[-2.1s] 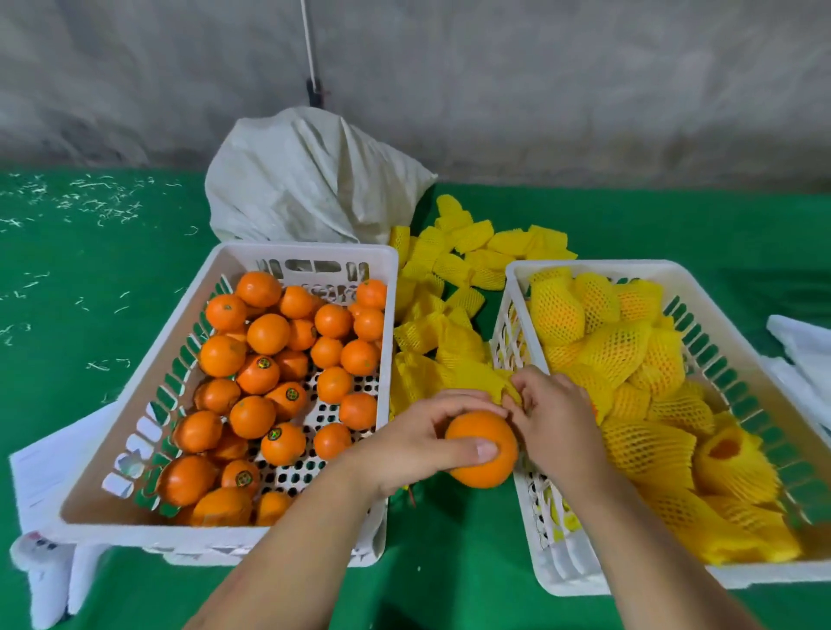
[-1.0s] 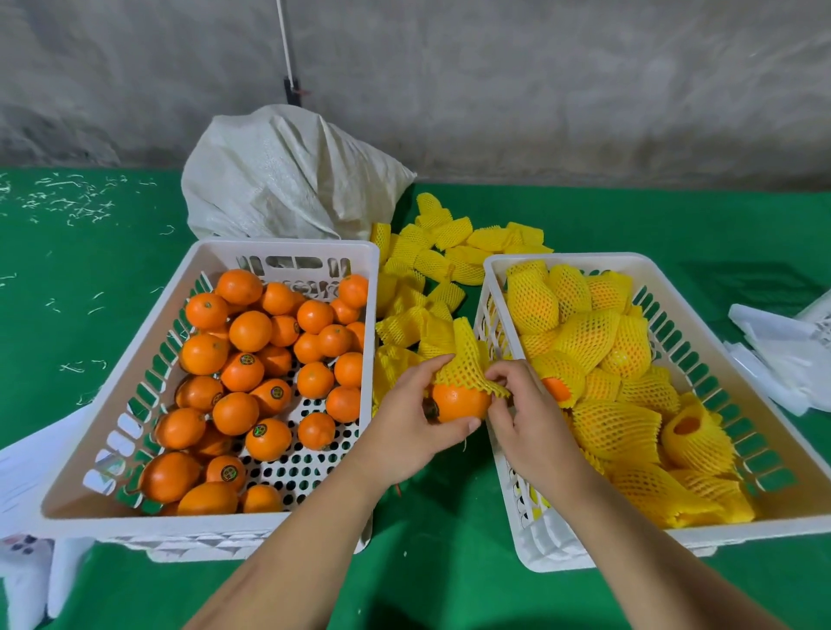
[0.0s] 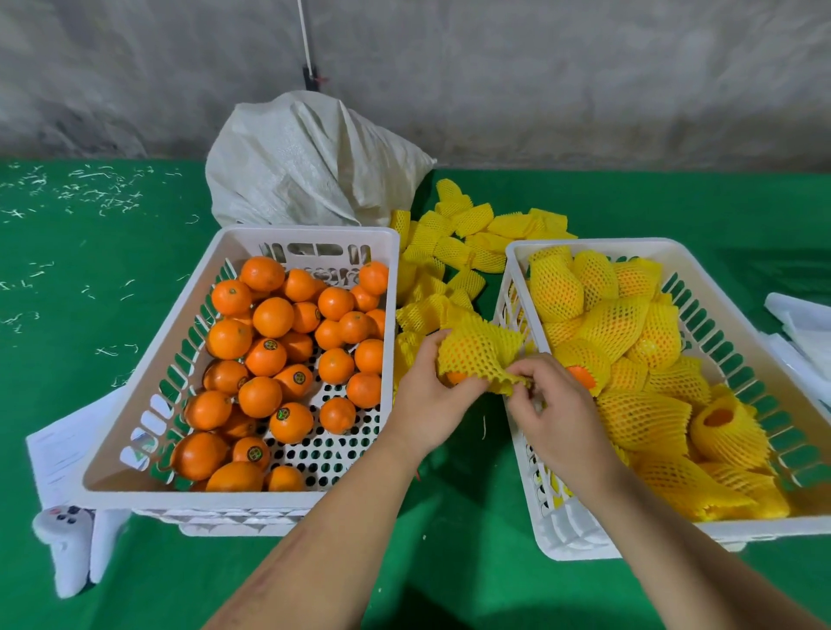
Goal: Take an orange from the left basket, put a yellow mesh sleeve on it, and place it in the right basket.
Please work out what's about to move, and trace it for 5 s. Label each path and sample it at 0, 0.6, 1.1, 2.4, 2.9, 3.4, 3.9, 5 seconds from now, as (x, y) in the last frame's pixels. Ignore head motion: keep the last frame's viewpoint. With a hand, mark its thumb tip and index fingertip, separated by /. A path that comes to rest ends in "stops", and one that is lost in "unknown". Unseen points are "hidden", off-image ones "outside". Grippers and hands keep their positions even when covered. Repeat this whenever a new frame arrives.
orange: (467, 360) (474, 360) (480, 362) (713, 342) stops
yellow mesh sleeve: (478, 353) (474, 354) (480, 360) (704, 339) (710, 348) stops
orange: (364, 390) (364, 390) (364, 390) (364, 390) (364, 390) (364, 390) (370, 386) (476, 391)
yellow mesh sleeve: hidden hidden hidden (503, 368) (503, 368) (490, 371) (445, 374) (499, 343)
left hand: (492, 377)/(459, 333) (502, 386)/(457, 332) (500, 398)/(445, 312) (437, 367)/(450, 358) (388, 336)/(395, 329) (362, 382)/(360, 336) (370, 403)/(368, 372) (479, 394)/(485, 369)
right hand: (512, 384)/(507, 367) (495, 388)/(508, 341) (510, 367)/(526, 321) (706, 352)/(756, 295) (501, 398)/(489, 364) (520, 394)/(512, 371) (464, 370)/(461, 366) (509, 340)/(501, 374)

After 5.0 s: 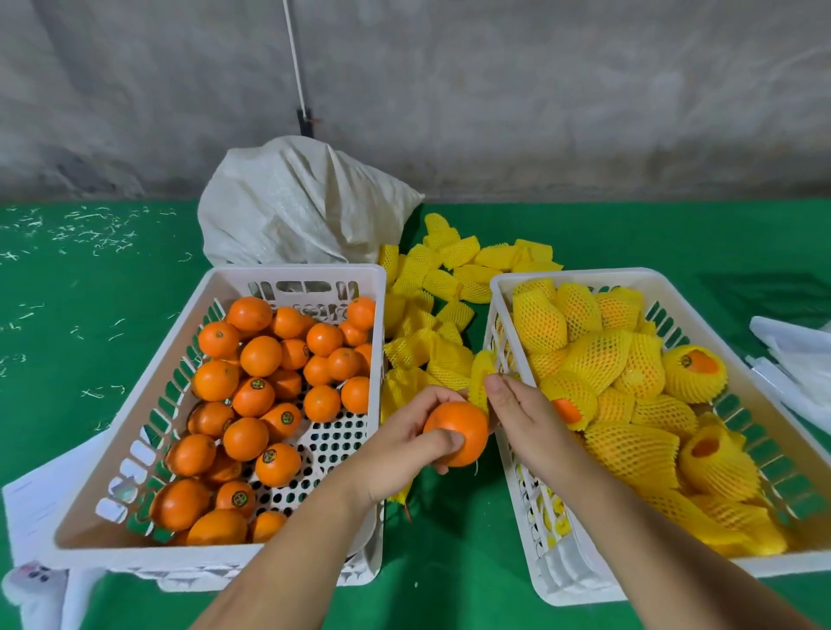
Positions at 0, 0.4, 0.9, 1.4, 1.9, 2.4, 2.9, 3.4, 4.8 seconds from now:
orange: (456, 433) (464, 444) (453, 414) (439, 411) (447, 420) (448, 409) (442, 401) (442, 390) (479, 434)
yellow mesh sleeve: (482, 379) (469, 379) (460, 365) (456, 366) (460, 368) (458, 373) (444, 384) (445, 383) (471, 432)
left hand: (461, 434)/(468, 406) (470, 441)/(481, 409) (477, 429)/(450, 365) (455, 407)/(445, 372) (469, 427)/(452, 385) (467, 430)/(442, 362) (465, 410)/(413, 361) (458, 419)/(424, 360) (471, 417)/(469, 392)
right hand: (490, 377)/(485, 410) (475, 393)/(471, 399) (476, 410)/(476, 398) (461, 414)/(470, 407) (467, 400)/(480, 414) (469, 418)/(481, 416) (468, 421)/(480, 415) (469, 429)/(469, 404) (493, 430)/(497, 396)

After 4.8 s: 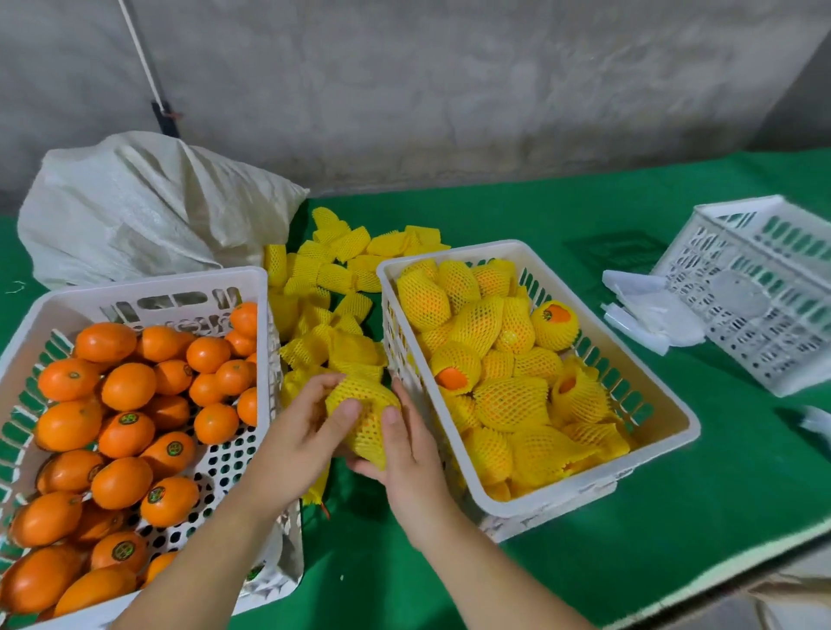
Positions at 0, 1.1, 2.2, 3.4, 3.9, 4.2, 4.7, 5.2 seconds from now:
orange: (362, 416) (607, 404) hidden hidden hidden hidden hidden (621, 422)
yellow mesh sleeve: (362, 416) (581, 384) hidden hidden hidden hidden hidden (621, 420)
bunch of yellow mesh sleeves: (325, 333) (325, 333) (325, 333) (330, 321) (335, 345) (338, 360) (343, 385) (348, 403)
left hand: (356, 401)/(356, 378) (342, 393)/(342, 378) (326, 426)/(315, 408) (333, 331)/(315, 314) unknown
right hand: (379, 409)/(384, 377) (565, 370)/(598, 354) (376, 421)/(372, 364) (338, 316)/(340, 294) unknown

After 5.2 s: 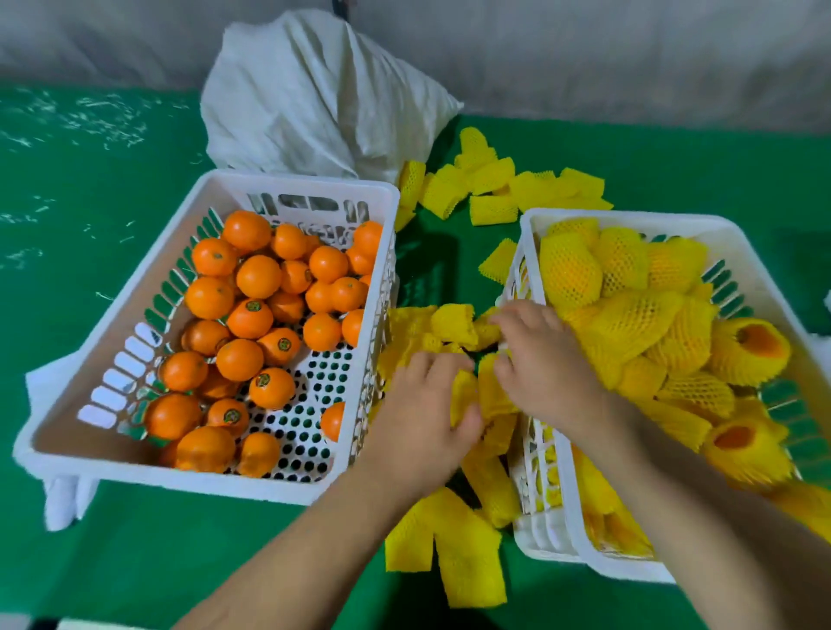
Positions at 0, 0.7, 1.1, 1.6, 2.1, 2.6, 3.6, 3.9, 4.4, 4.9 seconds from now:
orange: (322, 333) (322, 333) (322, 333) (322, 333) (322, 333) (322, 328) (438, 340) (449, 356) (444, 343) (451, 357)
yellow mesh sleeve: hidden hidden hidden hidden (483, 361) (476, 379) (475, 369) (474, 317) (470, 322) (461, 299)
bunch of yellow mesh sleeves: (454, 377) (452, 407) (462, 363) (453, 373) (440, 440) stops
left hand: (482, 410)/(471, 357) (431, 510)/(453, 479) (451, 386)/(437, 343) (441, 357)/(457, 326) (406, 315)/(416, 299) (346, 342)/(347, 323) (466, 361)/(446, 305) (464, 384)/(478, 323) (476, 370)/(443, 295) (464, 389)/(460, 312)
right hand: (501, 357)/(491, 321) (499, 380)/(501, 369) (490, 383)/(490, 338) (494, 366)/(499, 323) (497, 392)/(497, 393) (473, 367)/(486, 364) (470, 378)/(474, 368) (454, 372)/(453, 314) (488, 335)/(478, 320) (485, 334)/(495, 285)

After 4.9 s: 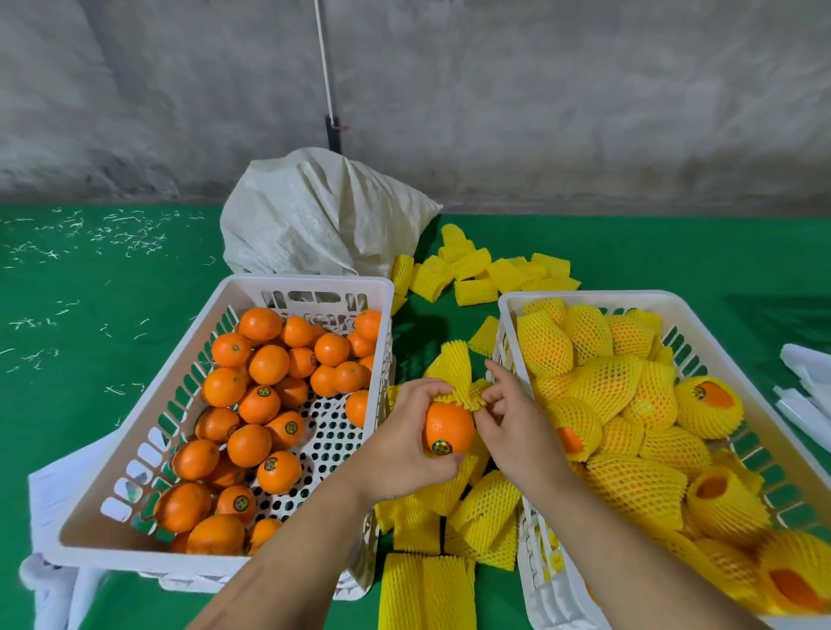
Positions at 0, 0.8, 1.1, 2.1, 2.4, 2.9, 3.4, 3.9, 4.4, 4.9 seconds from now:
orange: (448, 427) (427, 397) (438, 407) (460, 407) (449, 409) (438, 404) (448, 406) (448, 411) (446, 400) (610, 368)
yellow mesh sleeve: (453, 374) (448, 371) (454, 372) (460, 381) (451, 383) (444, 381) (449, 390) (448, 402) (446, 393) (612, 363)
left hand: (462, 455)/(453, 385) (454, 402)/(425, 366) (454, 424)/(435, 363) (467, 435)/(440, 371) (471, 426)/(440, 373) (458, 426)/(432, 364) (465, 431)/(440, 370) (468, 447)/(439, 375) (452, 424)/(428, 353) (440, 406)/(420, 352)
right hand: (476, 404)/(481, 360) (462, 415)/(461, 405) (465, 413)/(466, 406) (489, 400)/(477, 371) (479, 402)/(469, 375) (456, 426)/(461, 382) (461, 425)/(469, 371) (456, 435)/(470, 364) (441, 425)/(471, 365) (551, 382)/(570, 369)

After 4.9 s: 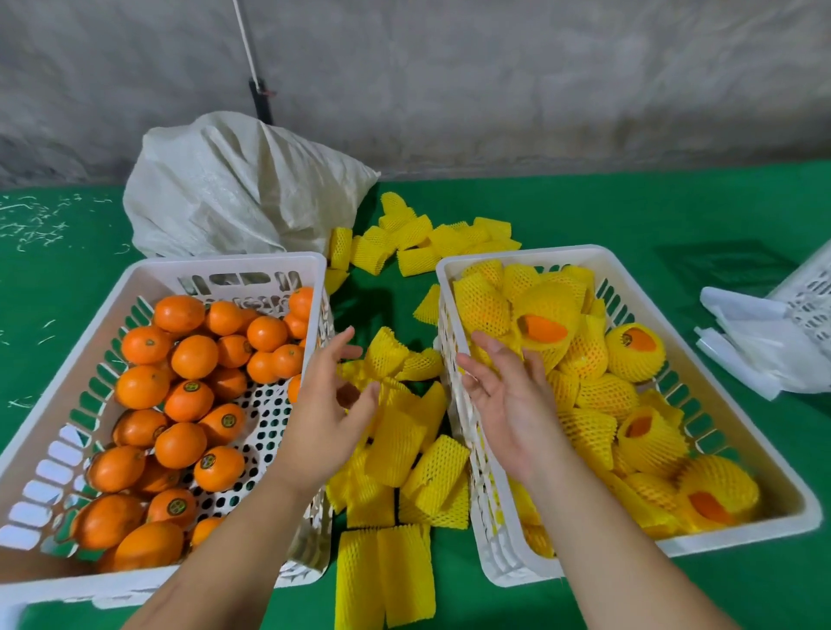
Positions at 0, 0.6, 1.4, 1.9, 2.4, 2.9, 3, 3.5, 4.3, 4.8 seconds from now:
orange: (544, 325) (598, 306) stops
yellow mesh sleeve: (545, 320) (598, 305) stops
orange: hidden (290, 493) (340, 357) (371, 388) (390, 403) (374, 386) (367, 380) (383, 373) (377, 371) (372, 368)
yellow mesh sleeve: (395, 447) (393, 448) (384, 379) (398, 413) (398, 355) (382, 348) (380, 342) (379, 345) (385, 351) (371, 355)
left hand: (374, 381)/(349, 327) (285, 475)/(276, 446) (356, 360)/(340, 334) (377, 391)/(386, 366) (404, 401)/(400, 381) (382, 374)/(336, 340) (375, 370)/(359, 349) (392, 379)/(372, 353) (388, 385)/(365, 351) (382, 392)/(345, 357)
right hand: (483, 345)/(504, 329) (404, 465)/(402, 442) (397, 373)/(400, 348) (394, 385)/(389, 347) (414, 372)/(403, 344) (419, 353)/(406, 353) (418, 350)/(405, 345) (416, 359)/(401, 343) (405, 375)/(397, 368) (407, 376)/(405, 393)

